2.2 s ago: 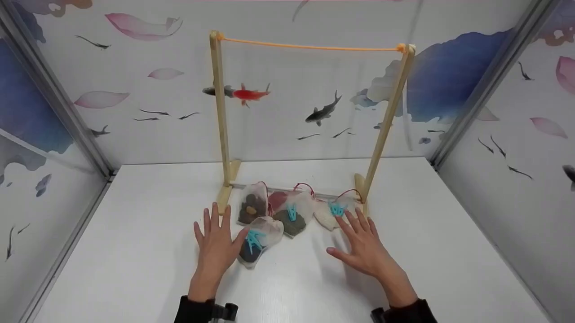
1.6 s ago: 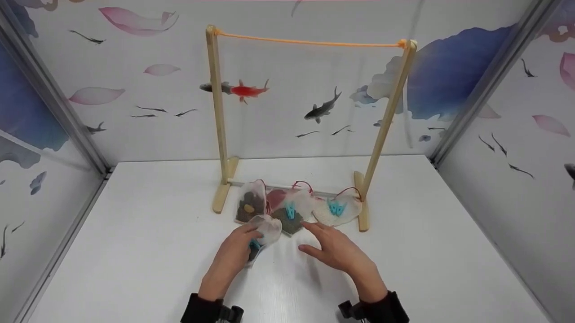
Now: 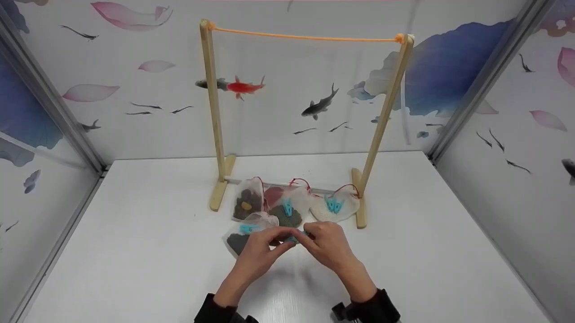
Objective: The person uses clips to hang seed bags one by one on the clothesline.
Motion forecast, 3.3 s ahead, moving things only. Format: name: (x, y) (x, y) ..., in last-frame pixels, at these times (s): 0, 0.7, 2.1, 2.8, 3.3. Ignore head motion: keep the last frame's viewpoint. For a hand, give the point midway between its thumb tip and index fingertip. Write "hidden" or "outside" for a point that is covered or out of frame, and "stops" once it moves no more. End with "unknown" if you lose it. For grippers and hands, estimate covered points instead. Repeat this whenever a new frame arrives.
mesh bag of black seeds: (249, 234) (259, 229) (255, 229) (255, 224) (303, 134)
blue clip: (292, 239) (303, 228) (304, 213) (345, 130) (382, 39)
left hand: (301, 237) (270, 232) (271, 234) (264, 204) (313, 117)
right hand: (307, 237) (316, 229) (320, 220) (359, 141) (392, 49)

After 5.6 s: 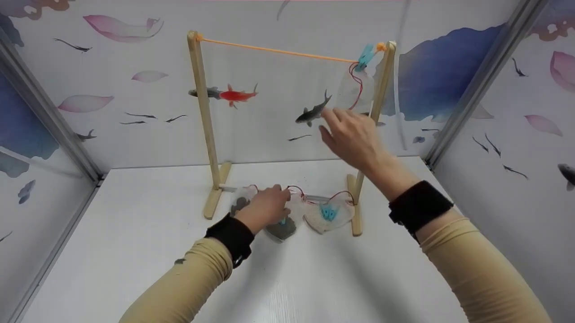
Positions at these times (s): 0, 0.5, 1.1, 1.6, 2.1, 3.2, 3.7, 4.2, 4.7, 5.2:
blue clip: (283, 220) (286, 223) (289, 232) (293, 234) (292, 233) (296, 227) (309, 214) (310, 212) (314, 211) (319, 189)
left hand: (294, 203) (289, 226) (293, 235) (297, 234) (296, 232) (297, 226) (305, 250) (294, 239) (284, 226) (291, 219)
right hand: (327, 124) (298, 213) (302, 230) (298, 233) (303, 238) (307, 233) (322, 221) (323, 218) (321, 214) (329, 191)

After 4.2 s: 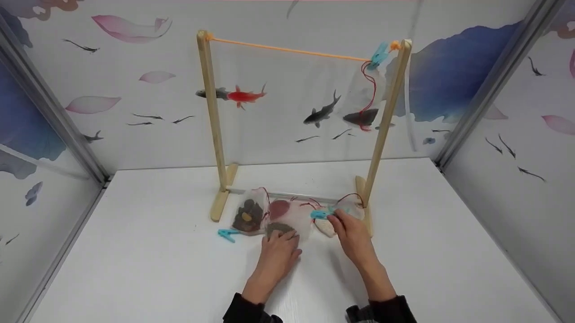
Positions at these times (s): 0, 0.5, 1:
blue clip: (320, 214) (324, 214) (331, 191)
left hand: (303, 242) (293, 229) (301, 222)
right hand: (333, 221) (331, 217) (341, 193)

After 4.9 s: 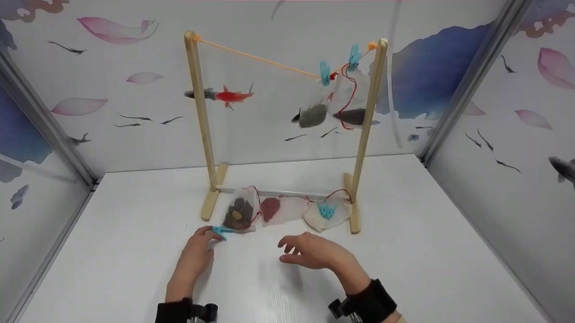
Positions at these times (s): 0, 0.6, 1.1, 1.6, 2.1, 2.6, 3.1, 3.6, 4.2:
mesh bag of large brown seeds: (241, 211) (241, 211) (241, 211) (241, 211) (241, 211) (241, 211) (233, 211) (231, 224) (235, 230)
blue clip: (221, 232) (223, 234) (226, 237) (268, 237) (279, 240) (284, 232) (288, 227) (289, 226) (290, 220)
left hand: (221, 246) (226, 238) (231, 238) (272, 238) (286, 241) (277, 230) (250, 227) (240, 228) (251, 236)
right hand: (285, 254) (286, 262) (286, 258) (284, 239) (291, 245) (297, 236) (303, 232) (302, 232) (304, 227)

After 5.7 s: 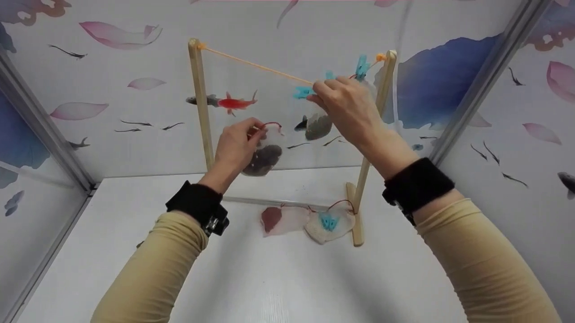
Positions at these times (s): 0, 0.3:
mesh bag of large brown seeds: (263, 154) (281, 132)
blue clip: (304, 92) (310, 76)
left hand: (271, 134) (283, 109)
right hand: (318, 101) (323, 82)

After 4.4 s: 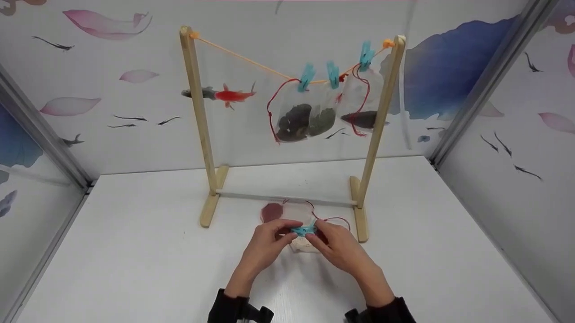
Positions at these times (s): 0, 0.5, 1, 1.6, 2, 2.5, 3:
mesh bag of red seeds: (281, 212) (281, 212) (281, 215) (272, 229) (274, 234) (263, 213) (242, 137)
blue clip: (303, 231) (302, 231) (318, 218) (323, 212) (323, 213) (314, 159) (291, 82)
left hand: (304, 230) (303, 230) (291, 237) (283, 242) (278, 234) (262, 197) (239, 118)
right hand: (314, 237) (315, 237) (333, 225) (336, 221) (338, 221) (332, 167) (310, 92)

